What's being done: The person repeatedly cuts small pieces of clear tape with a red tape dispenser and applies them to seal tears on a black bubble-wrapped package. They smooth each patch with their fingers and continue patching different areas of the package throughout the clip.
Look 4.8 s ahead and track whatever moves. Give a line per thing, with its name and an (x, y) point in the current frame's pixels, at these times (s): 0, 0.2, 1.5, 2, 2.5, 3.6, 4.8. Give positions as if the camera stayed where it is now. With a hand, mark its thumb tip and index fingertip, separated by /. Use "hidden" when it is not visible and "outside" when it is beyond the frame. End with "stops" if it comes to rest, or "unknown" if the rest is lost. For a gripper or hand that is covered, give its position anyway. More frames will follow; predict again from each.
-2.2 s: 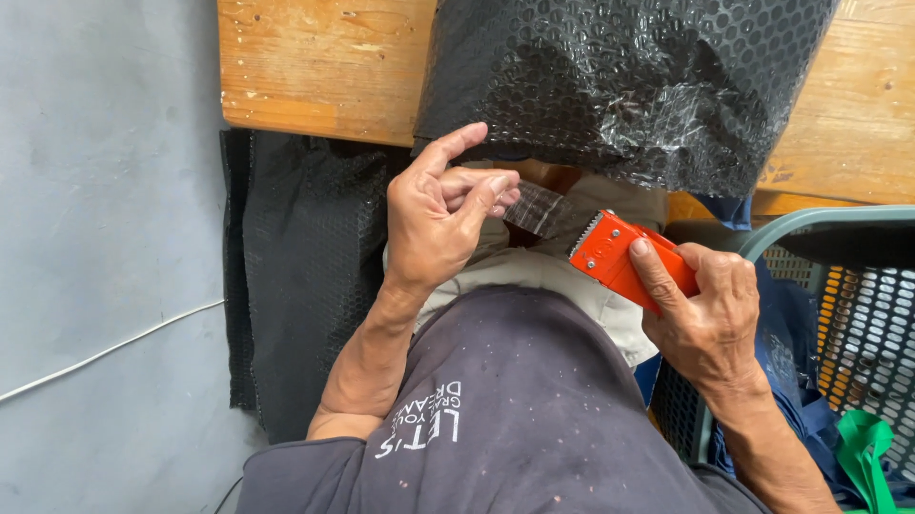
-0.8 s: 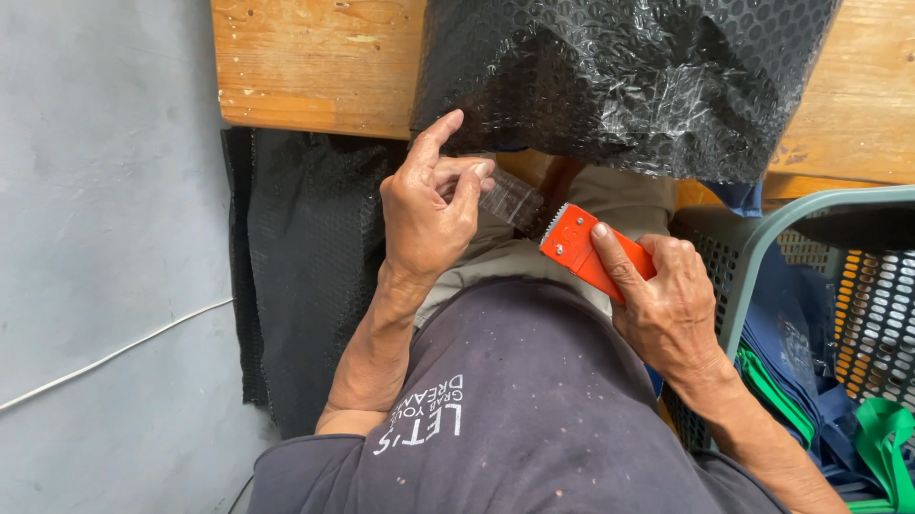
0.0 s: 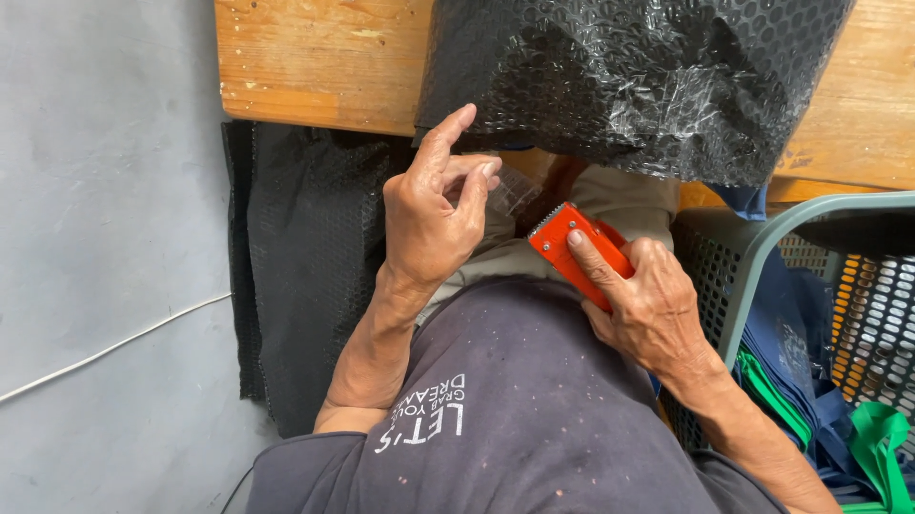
red tape dispenser with tape roll: (580, 254) (575, 251) (704, 293) outside outside stops
black bubble-wrapped package: (626, 79) (626, 79) (626, 79) (626, 79) (626, 79) (642, 58) (630, 62)
piece of clear tape: (512, 191) (518, 195) (667, 247) (627, 239) (626, 251) outside (842, 23)
left hand: (482, 166)/(473, 108) (489, 175)/(483, 113) (617, 271)/(632, 186) (546, 209)/(562, 158) (532, 215)/(566, 192) (620, 185)/(612, 104) (571, 183)/(560, 164)
right hand: (590, 285)/(570, 236) (588, 274)/(564, 226) (673, 334)/(698, 252) outside (605, 270)/(654, 252) (843, 254)/(803, 158) (822, 49)/(644, 26)

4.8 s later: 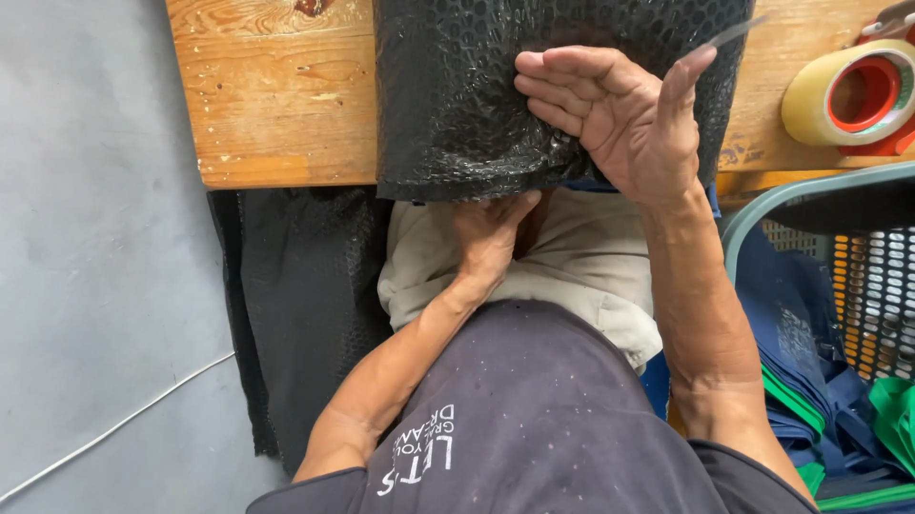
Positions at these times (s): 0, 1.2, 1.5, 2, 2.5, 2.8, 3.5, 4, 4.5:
black bubble-wrapped package: (555, 89) (567, 68) (570, 65) (565, 76) (569, 70) (578, 76) (577, 81) (581, 87) (590, 95)
piece of clear tape: (729, 34) (688, 92) (696, 114) (707, 122) (642, 197) (674, 140) (627, 204) (588, 214) (586, 187)
left hand: (533, 200)/(520, 184) (434, 196)/(431, 174) (441, 211)/(441, 192) (511, 213)/(495, 198) (521, 200)/(529, 197) (534, 197)/(502, 176) (551, 175)/(543, 172) (557, 170)/(539, 133) (568, 131)/(549, 157)
right hand: (716, 61)/(558, 58) (671, 105)/(529, 90) (683, 123)/(537, 108) (692, 121)/(550, 88) (589, 128)/(529, 101) (664, 128)/(548, 76) (562, 128)/(533, 108) (592, 195)/(540, 115) (618, 228)/(607, 196)

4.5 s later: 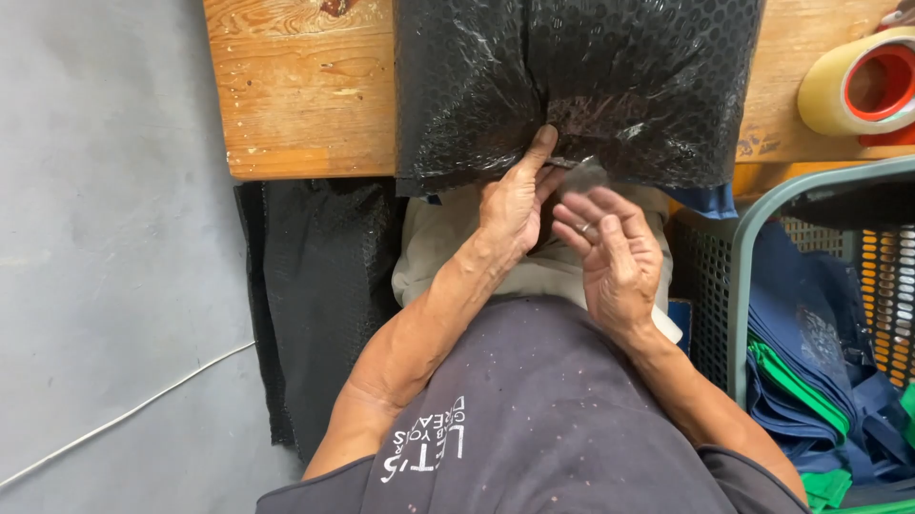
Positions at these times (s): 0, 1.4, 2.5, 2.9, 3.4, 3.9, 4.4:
black bubble-wrapped package: (575, 86) (634, 100) (625, 100) (621, 104) (616, 106) (607, 101) (605, 98)
piece of clear tape: (580, 180) (613, 192) (611, 202) (620, 204) (619, 193) (606, 175) (608, 161)
left hand: (560, 125)/(546, 153) (653, 122)/(606, 157) (616, 126)/(592, 150) (618, 135)/(599, 154) (610, 137)/(592, 153) (601, 138)/(594, 158) (596, 135)/(587, 144)
right hand: (613, 220)/(602, 188) (621, 210)/(618, 178) (632, 205)/(632, 169) (628, 223)/(646, 193) (639, 193)/(637, 184) (622, 178)/(613, 181) (618, 154)/(628, 153)

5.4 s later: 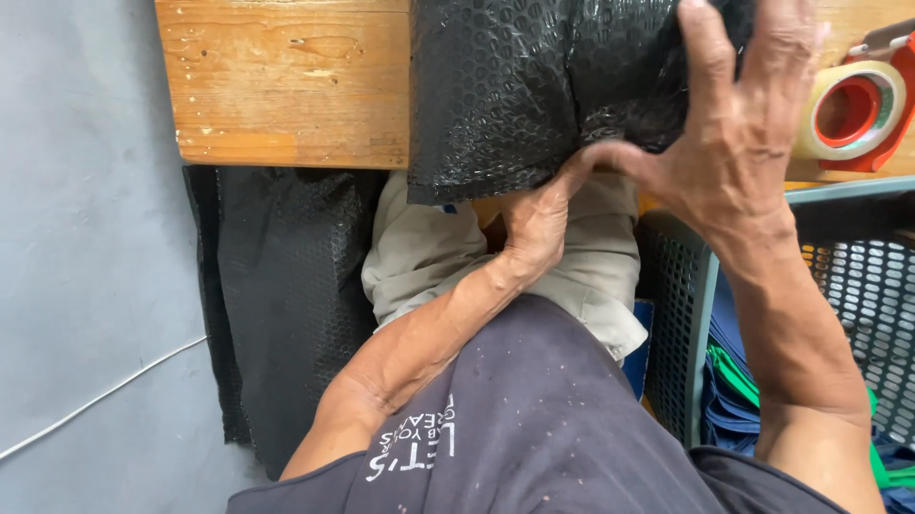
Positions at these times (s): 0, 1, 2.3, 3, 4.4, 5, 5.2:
black bubble-wrapped package: (575, 86) (574, 70) (572, 74) (578, 71) (565, 69) (574, 75) (568, 78)
left hand: (579, 167)/(580, 164) (553, 155)/(537, 134) (539, 149)/(533, 151) (545, 151)/(546, 140) (536, 151)/(565, 50) (547, 146)/(574, 56) (544, 139)/(574, 53)
right hand: (577, 137)/(685, 7) (566, 113)/outside (553, 126)/outside (566, 167)/outside (529, 136)/(648, 3) (572, 157)/(549, 168) (544, 153)/(528, 165)

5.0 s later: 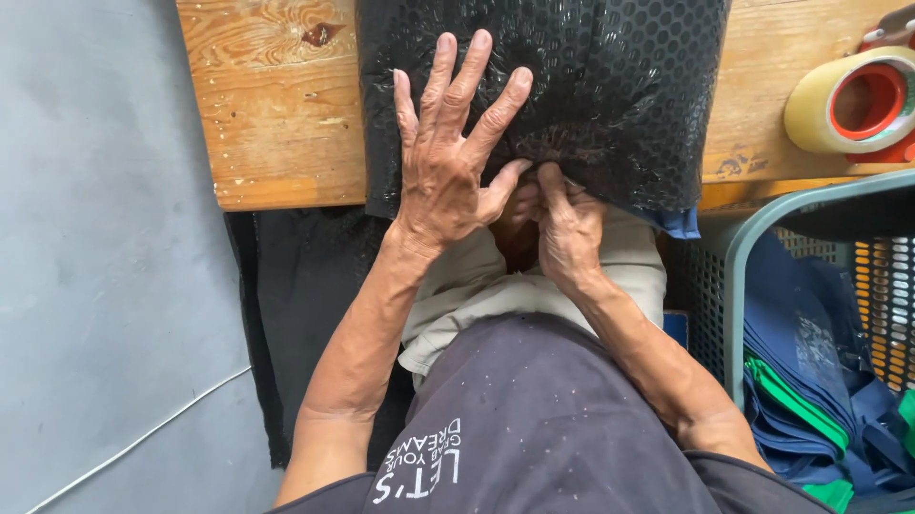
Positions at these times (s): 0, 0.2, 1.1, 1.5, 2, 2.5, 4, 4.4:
black bubble-wrapped package: (540, 97) (537, 100) (539, 89) (537, 83) (546, 76) (549, 80) (540, 69) (522, 71)
left hand: (525, 163)/(531, 82) (521, 158)/(532, 79) (516, 163)/(524, 80) (632, 211)/(686, 143) (628, 177)/(660, 152) (654, 169)/(632, 189) (646, 173)/(641, 173) (630, 152)/(628, 164)
right hand: (550, 171)/(531, 183) (525, 169)/(513, 182) (530, 225)/(532, 178) (688, 204)/(705, 183) (660, 215)/(693, 159) (649, 162)/(701, 145) (674, 151)/(682, 130) (892, 74)/outside

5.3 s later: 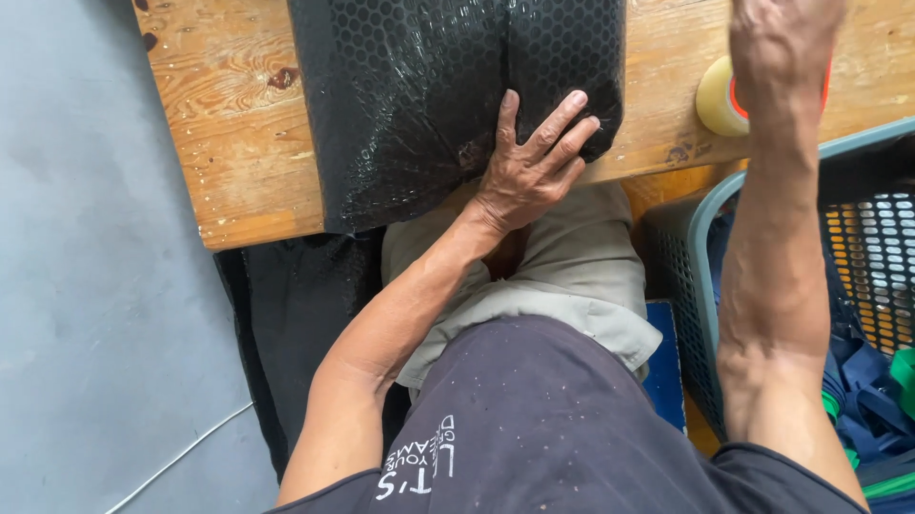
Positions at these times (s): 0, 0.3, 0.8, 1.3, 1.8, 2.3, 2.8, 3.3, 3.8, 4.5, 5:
red tape dispenser with tape roll: (729, 94) (729, 94) (729, 94) (769, 100) (566, 264) (517, 292) (526, 304) (533, 307) (534, 298) (543, 283) (762, 126)
black bubble-wrapped package: (457, 97) (457, 107) (452, 109) (455, 99) (452, 149) stops
piece of clear tape: hidden hidden hidden hidden hidden hidden (483, 268) (481, 267) hidden hidden (547, 243)
left hand: (573, 143)/(588, 145) (572, 140)/(580, 146) (578, 154)/(574, 161) (579, 155)/(576, 167) (522, 228)/(544, 204) (502, 255)/(482, 226) (452, 251)/(422, 224) (439, 251)/(413, 229) (505, 256)/(490, 214) (646, 347)/(644, 310) (498, 259)/(475, 202)
right hand: outside (611, 18)/(599, 12) (759, 76)/(802, 42) (792, 91)/(820, 70) (628, 251)/(651, 240) (588, 284)/(552, 259) (598, 298)/(551, 273) (602, 301)/(558, 279) (591, 295)/(547, 269) (569, 284)/(552, 251) (800, 118)/(806, 44)

